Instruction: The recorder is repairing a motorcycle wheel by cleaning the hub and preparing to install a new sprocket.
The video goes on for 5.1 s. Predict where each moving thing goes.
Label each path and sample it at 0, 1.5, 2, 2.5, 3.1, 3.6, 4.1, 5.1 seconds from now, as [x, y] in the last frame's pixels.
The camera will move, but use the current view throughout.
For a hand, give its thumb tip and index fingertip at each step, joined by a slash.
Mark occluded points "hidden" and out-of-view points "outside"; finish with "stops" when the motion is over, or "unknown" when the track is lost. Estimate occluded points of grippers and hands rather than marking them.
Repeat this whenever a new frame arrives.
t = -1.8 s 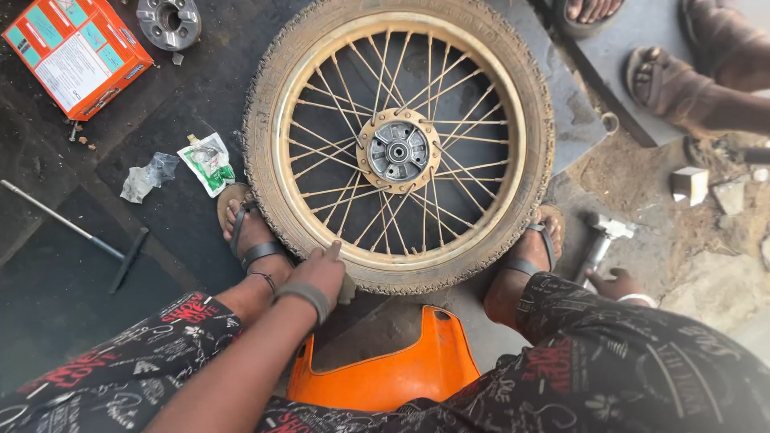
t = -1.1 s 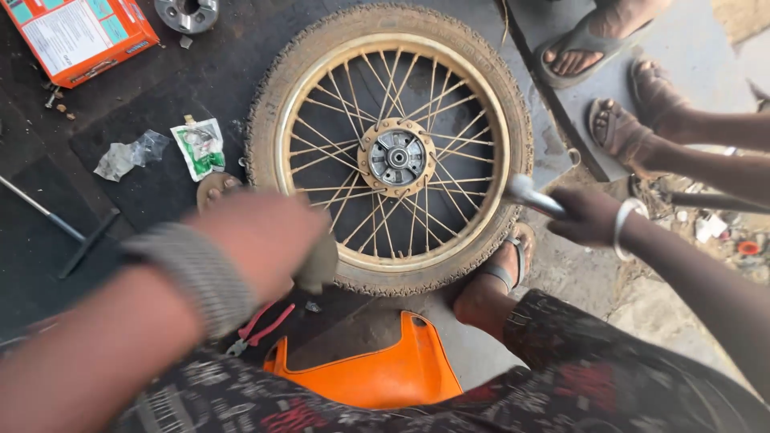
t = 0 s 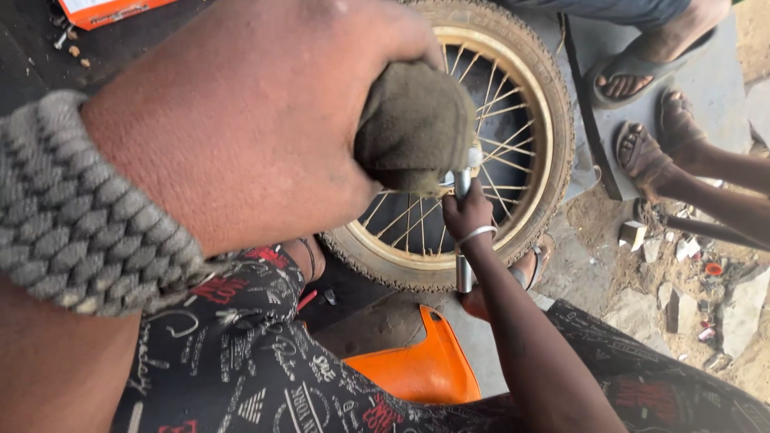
steel ball-peen hammer: [463, 204] [466, 205] [467, 208] [471, 201] [468, 198] [469, 201] [465, 196] outside
olive-green rag: [415, 126] [434, 114] [429, 124] [419, 133] [416, 135] [429, 130] [437, 135] [425, 137]
left hand: [375, 173]/[408, 101] [374, 165]/[409, 104] [367, 160]/[399, 107] [366, 165]/[399, 123] [361, 168]/[394, 123] [369, 168]/[398, 127] [372, 165]/[403, 132] [437, 197]/[454, 170]
right hand: [450, 193]/[463, 187] [457, 185]/[471, 170] [455, 196]/[467, 182] [460, 190]/[474, 175] [456, 190]/[471, 181] [459, 191]/[475, 175] [455, 189]/[470, 181] [725, 336]/[728, 322]

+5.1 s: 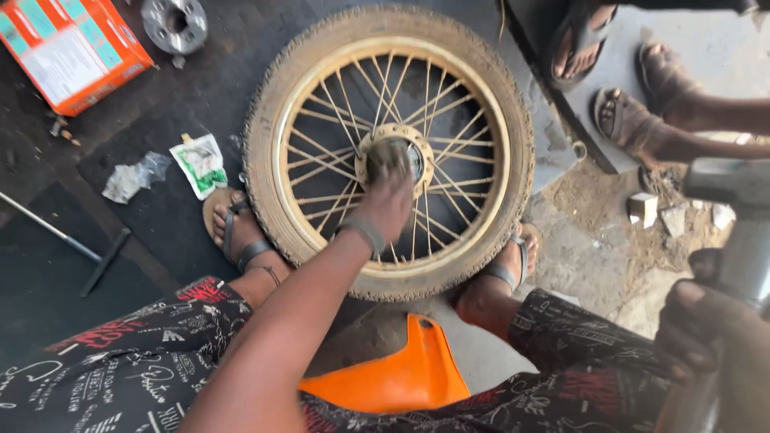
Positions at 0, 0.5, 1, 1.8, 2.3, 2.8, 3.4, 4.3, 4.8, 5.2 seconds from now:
steel ball-peen hammer: [736, 271] [724, 279] [749, 301] [614, 280] [503, 248] [475, 229] [471, 231] [463, 225] [511, 231] [480, 204]
olive-green rag: [389, 160] [424, 335] stops
thin steel punch rod: hidden hidden hidden [383, 168] [436, 196] [428, 191] hidden hidden [412, 175] [414, 178]
left hand: [400, 214]/[411, 185] [480, 261]/[478, 233] outside [411, 163]/[405, 182] [458, 184]/[443, 195] [440, 189]/[438, 190] [442, 206]/[447, 198] [443, 195]/[444, 186] [439, 169]/[421, 180] [439, 181]/[434, 181]
right hand: [692, 293]/[696, 277] [701, 275]/[691, 252] [739, 262]/[740, 259] [585, 270]/[592, 262] [481, 272]/[490, 251] [471, 261]/[479, 239] [473, 261]/[481, 239] [463, 256]/[468, 227] [477, 255]/[489, 215] [464, 239]/[477, 214]

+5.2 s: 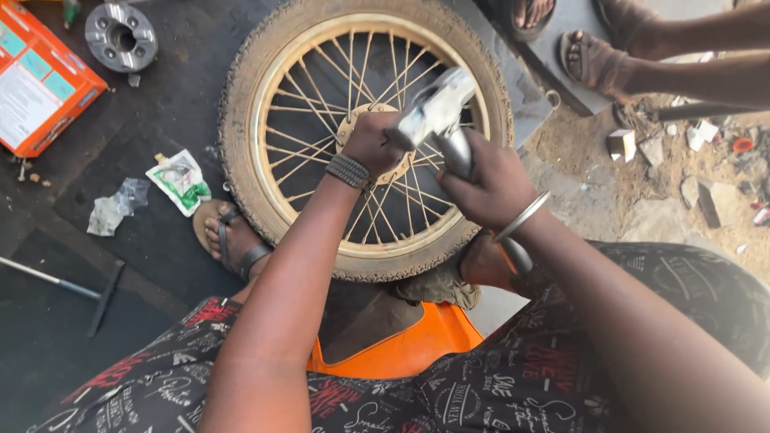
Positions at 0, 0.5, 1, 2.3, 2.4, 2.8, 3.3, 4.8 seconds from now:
steel ball-peen hammer: [451, 142] [445, 133] [441, 139] [434, 139] [432, 150] [443, 136] [425, 138] [513, 145]
thin steel punch rod: [387, 136] hidden hidden hidden hidden hidden hidden [395, 187]
left hand: [412, 133]/[408, 135] [413, 131]/[408, 131] [425, 151]/[421, 136] [426, 127]/[424, 107] [429, 120]/[424, 104] [409, 128]/[404, 124] [392, 129]/[386, 136] [391, 147]/[366, 133]
right hand: [442, 180]/[451, 153] [452, 173]/[461, 143] [455, 178]/[463, 145] [454, 172]/[460, 145] [452, 181]/[457, 152] [446, 172]/[452, 145] [443, 176]/[448, 146] [484, 145]/[491, 143]

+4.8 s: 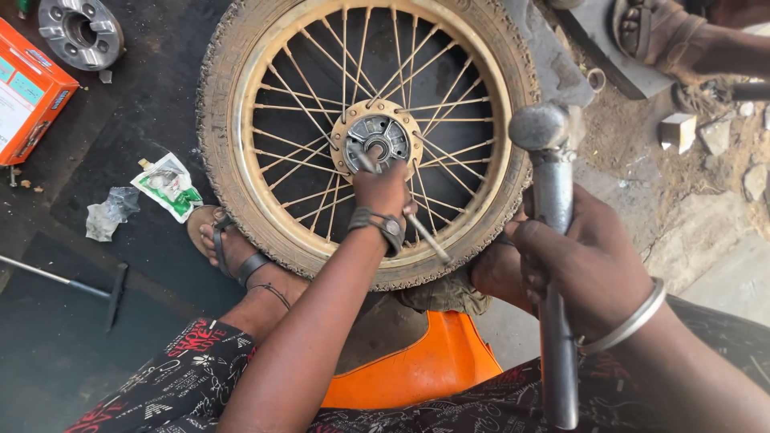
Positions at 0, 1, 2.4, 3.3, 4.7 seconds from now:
steel ball-peen hammer: [553, 229] [523, 246] [491, 235] [515, 232] [463, 232]
thin steel punch rod: [409, 214] [366, 191] [414, 157] [404, 159] [386, 171]
left hand: [405, 170]/[378, 148] [387, 159]/[388, 183] [441, 165]/[433, 171] [430, 165]/[412, 175] [418, 182]/[416, 169]
right hand: [514, 225]/[523, 216] [485, 246]/[495, 225] [461, 265]/[475, 224] [474, 271]/[481, 218] [441, 284]/[437, 255]

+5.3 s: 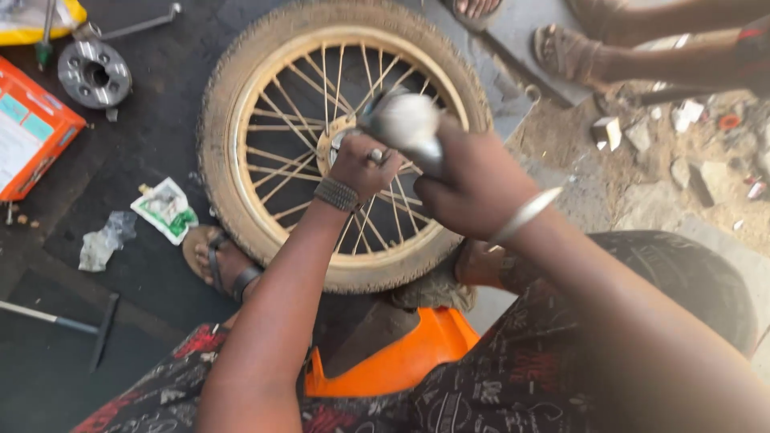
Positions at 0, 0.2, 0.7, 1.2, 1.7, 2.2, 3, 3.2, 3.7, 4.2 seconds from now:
steel ball-peen hammer: [419, 142] [418, 160] [431, 148] [428, 158] [440, 156] [411, 149] [434, 138] [436, 160] [434, 171] [434, 160]
thin steel punch rod: [375, 156] [374, 153] [371, 145] [374, 148] [377, 151] [358, 133] [380, 147] hidden hidden hidden
left hand: [396, 158]/[391, 157] [408, 157]/[407, 149] [397, 147]/[391, 143] [401, 152]/[386, 159] [396, 150]/[388, 152] [385, 138]/[384, 138] [408, 145]/[397, 156] [409, 155]/[408, 163] [412, 156]/[401, 161] [407, 145]/[406, 126]
right hand: [426, 193]/[423, 158] [432, 197]/[429, 166] [432, 190]/[428, 161] [444, 194]/[447, 181] [439, 194]/[437, 169] [429, 191]/[428, 173] [436, 175]/[437, 150] [439, 195]/[436, 173] [445, 203]/[441, 182] [439, 192]/[433, 160]

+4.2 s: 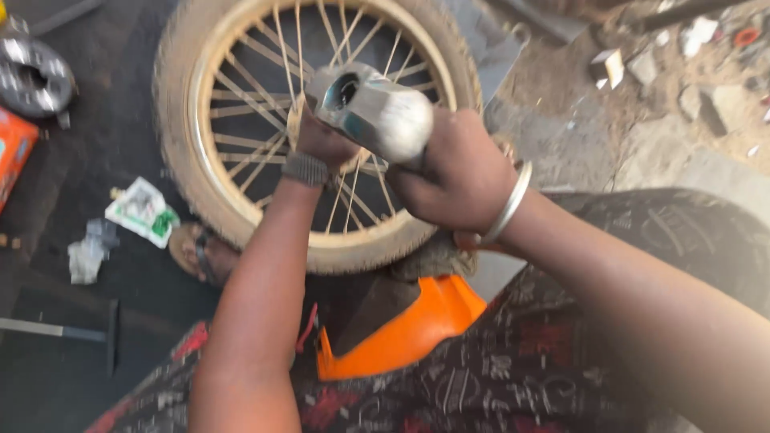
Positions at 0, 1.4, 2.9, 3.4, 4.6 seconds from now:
steel ball-peen hammer: [391, 132] [383, 108] [372, 137] [368, 126] [601, 105]
left hand: [374, 116]/[370, 96] [370, 114]/[363, 93] [367, 131]/[361, 93] [359, 119]/[360, 99] [295, 154]/[292, 130]
right hand: [400, 168]/[391, 133] [402, 148]/[390, 109] [396, 164]/[387, 122] [400, 157]/[389, 124] [577, 145]/[576, 123]

